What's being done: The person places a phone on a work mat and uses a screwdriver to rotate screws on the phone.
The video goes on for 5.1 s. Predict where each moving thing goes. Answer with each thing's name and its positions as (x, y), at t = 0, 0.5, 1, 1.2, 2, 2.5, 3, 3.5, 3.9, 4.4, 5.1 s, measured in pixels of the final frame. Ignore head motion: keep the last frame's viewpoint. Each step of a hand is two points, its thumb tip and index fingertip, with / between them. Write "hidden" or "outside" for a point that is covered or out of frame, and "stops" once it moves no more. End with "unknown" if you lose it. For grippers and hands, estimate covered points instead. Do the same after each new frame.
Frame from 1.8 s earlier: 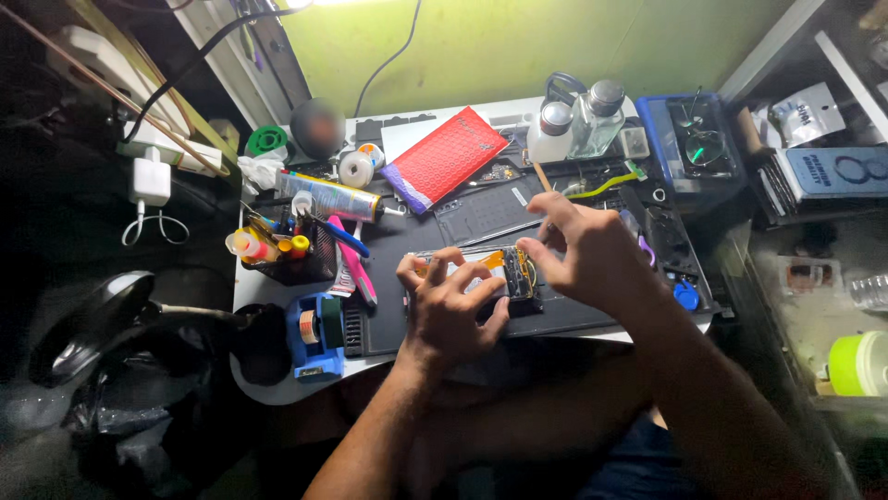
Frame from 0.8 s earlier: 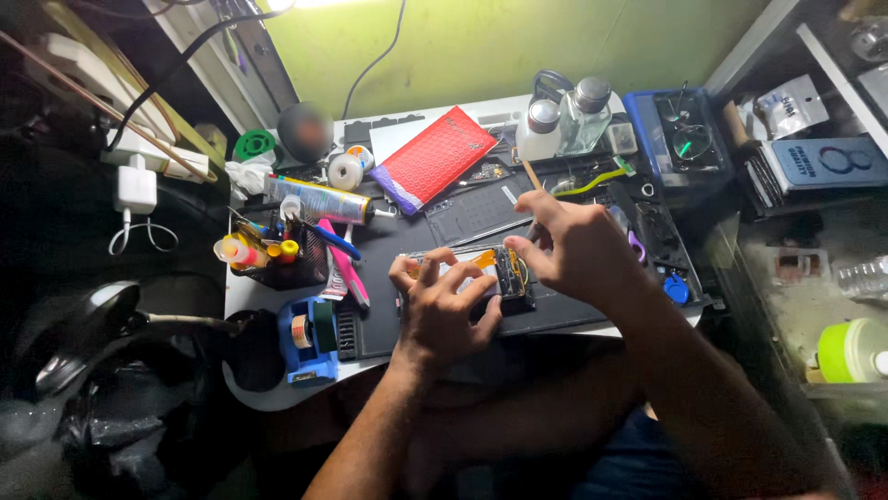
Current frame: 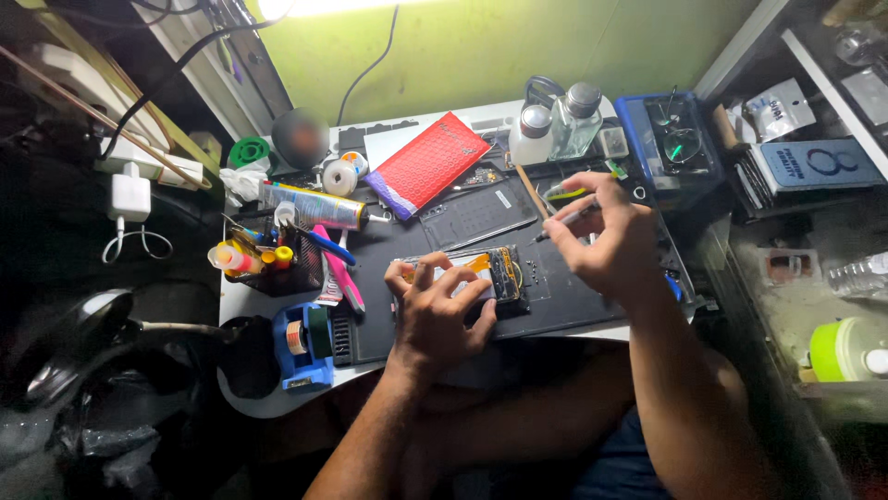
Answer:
slim gray precision screwdriver: (566, 221) (577, 232) (575, 233) (576, 231) (532, 262) (529, 265) (524, 266) (530, 257) (523, 255) (509, 259) (513, 252)
left hand: (490, 309)/(483, 298) (488, 309)/(482, 298) (488, 310)/(481, 298) (489, 311)/(483, 299) (489, 295)/(478, 284) (482, 286)/(482, 289) (483, 285)/(481, 289) (493, 307)/(481, 289) (496, 310)/(481, 288) (495, 313)/(481, 289) (455, 317)/(437, 258)
right hand: (540, 231)/(543, 200) (559, 230)/(577, 199) (558, 232)/(575, 201) (559, 230)/(576, 201) (514, 270)/(530, 232) (509, 274)/(523, 236) (506, 268)/(522, 232) (512, 260)/(513, 225) (510, 262)/(508, 226) (498, 270)/(491, 235) (496, 264)/(493, 237)

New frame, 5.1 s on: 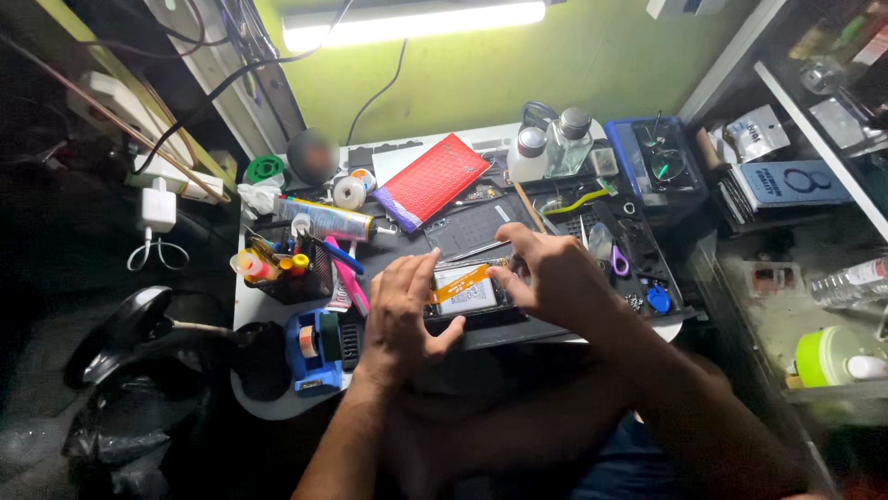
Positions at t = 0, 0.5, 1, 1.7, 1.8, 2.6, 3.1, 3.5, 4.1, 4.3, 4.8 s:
slim gray precision screwdriver: (515, 261) (509, 264) (511, 260) (568, 245) (565, 246) (484, 262) (486, 263) (479, 266) (474, 265) (472, 267) (459, 253)
left hand: (460, 323)/(443, 267) (466, 333)/(433, 254) (463, 332)/(435, 257) (468, 336)/(439, 259) (469, 339)/(439, 261) (453, 309)/(447, 286) (444, 302)/(441, 298) (444, 302)/(441, 299) (443, 300)/(440, 297) (440, 298)/(439, 296) (421, 287)/(414, 280)
right hand: (499, 272)/(496, 247) (497, 272)/(498, 252) (508, 275)/(494, 247) (554, 244)/(568, 213) (549, 245)/(563, 213) (470, 257)/(484, 224) (469, 258)/(484, 225) (461, 268)/(477, 228) (457, 271)/(465, 230) (455, 269)/(463, 231) (448, 252)/(452, 213)

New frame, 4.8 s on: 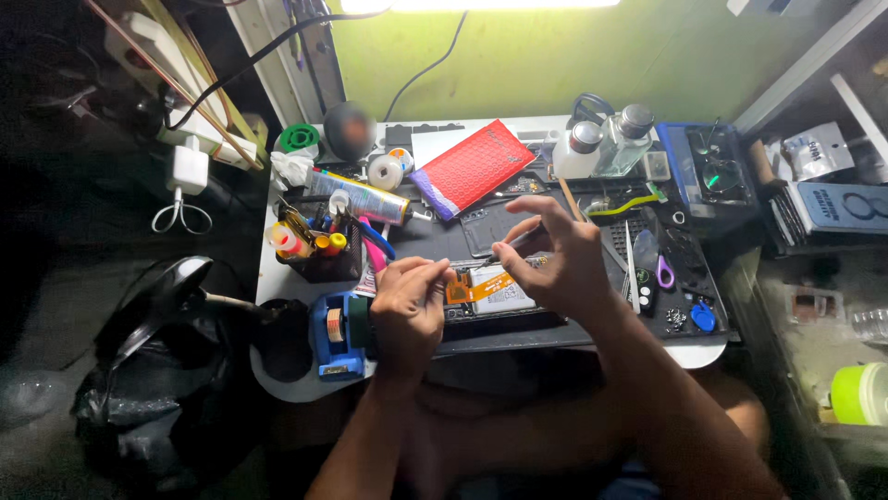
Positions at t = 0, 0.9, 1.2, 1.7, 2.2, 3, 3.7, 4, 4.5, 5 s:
slim gray precision screwdriver: (511, 246) (483, 248) (472, 254) (472, 254) (473, 255) (473, 250) (473, 251) (475, 255) (496, 287) (481, 299)
left hand: (463, 278)/(457, 269) (451, 273)/(445, 270) (456, 277)/(447, 277) (458, 280)/(449, 281) (456, 282)/(448, 279) (458, 284)/(443, 292) (457, 282)/(442, 290) (458, 280)/(443, 290) (459, 293)/(451, 277) (460, 298)/(452, 282)
right hand: (498, 244)/(508, 203) (472, 244)/(470, 212) (470, 252)/(458, 218) (464, 251)/(460, 219) (464, 254)/(456, 221) (465, 255)/(454, 226) (456, 260)/(458, 226) (460, 262)/(465, 231) (483, 292)/(482, 262) (475, 305)/(464, 283)

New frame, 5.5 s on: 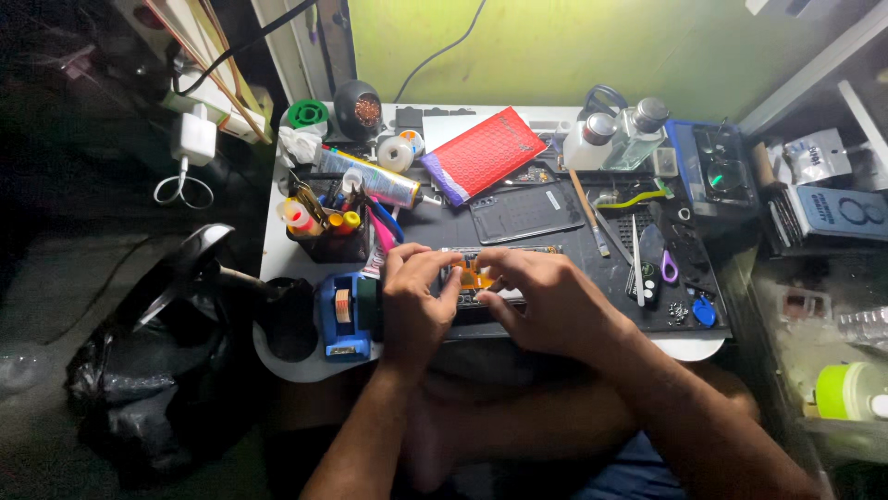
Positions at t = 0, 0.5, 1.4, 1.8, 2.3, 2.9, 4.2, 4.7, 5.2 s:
slim gray precision screwdriver: (494, 285) (494, 284) (552, 247) (632, 243) (634, 243) (542, 255) (536, 258) (536, 257) (538, 248)
left hand: (463, 282)/(463, 270) (452, 269)/(457, 259) (469, 280)/(466, 267) (495, 311)/(490, 276) (490, 311)/(484, 280) (499, 300)/(492, 267) (487, 290)/(489, 284) (484, 288)/(486, 282) (484, 285)/(486, 272)
right hand: (481, 288)/(482, 272) (476, 286)/(477, 263) (526, 270)/(517, 236) (618, 229)/(644, 206) (619, 233)/(637, 212) (524, 258)/(543, 217) (522, 261)/(535, 218) (522, 261)/(535, 221) (518, 255)/(530, 214)

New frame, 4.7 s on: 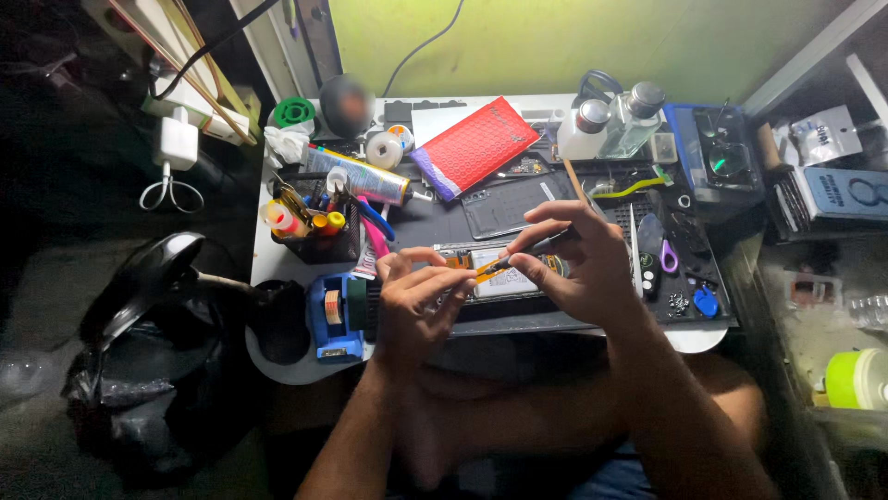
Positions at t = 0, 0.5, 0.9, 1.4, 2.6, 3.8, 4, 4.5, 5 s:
slim gray precision screwdriver: (524, 253) (527, 243) (500, 245) (485, 248) (475, 246) (485, 234) (479, 237) stops
left hand: (475, 285)/(477, 279) (474, 282)/(475, 269) (443, 269)/(449, 259) (446, 267)/(445, 258) (442, 268)/(436, 264) (454, 269)/(445, 268) stops
right hand: (511, 257)/(522, 216) (506, 251)/(517, 208) (487, 248)/(481, 216) (479, 253)/(465, 221) (464, 248)/(471, 234) (472, 241)/(473, 202) (464, 245)/(465, 204) stops

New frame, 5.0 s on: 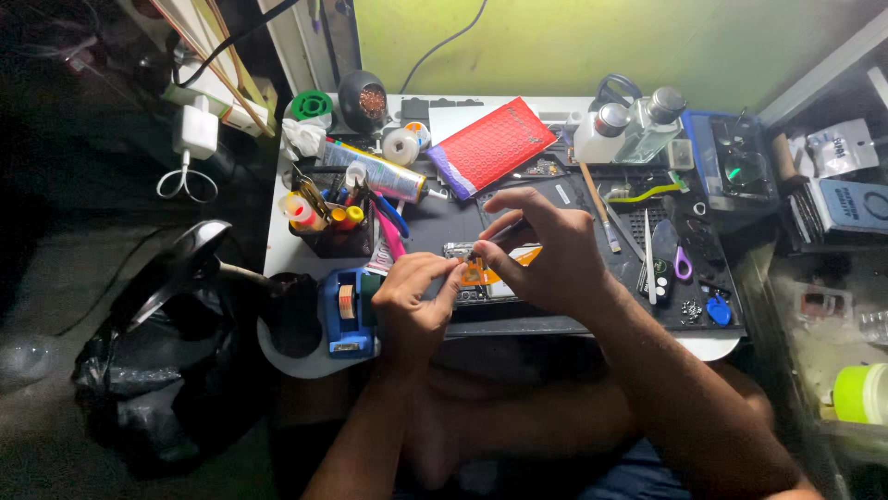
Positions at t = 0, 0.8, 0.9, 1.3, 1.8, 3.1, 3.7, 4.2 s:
slim gray precision screwdriver: (497, 237) (501, 235) (504, 234) (506, 236) (502, 240) (471, 225) (468, 229) (465, 230)
left hand: (469, 270)/(460, 267) (470, 265)/(458, 263) (471, 266)/(459, 263) (472, 268)/(462, 266) (474, 267)/(462, 264) (494, 292)/(439, 223) (491, 289)/(431, 217) (489, 290)/(424, 214)
right hand: (480, 244)/(483, 206) (483, 241)/(491, 200) (486, 237)/(496, 197) (488, 241)/(497, 202) (487, 247)/(491, 206) (460, 230)/(456, 198) (446, 227)/(451, 206) (448, 228)/(454, 209)

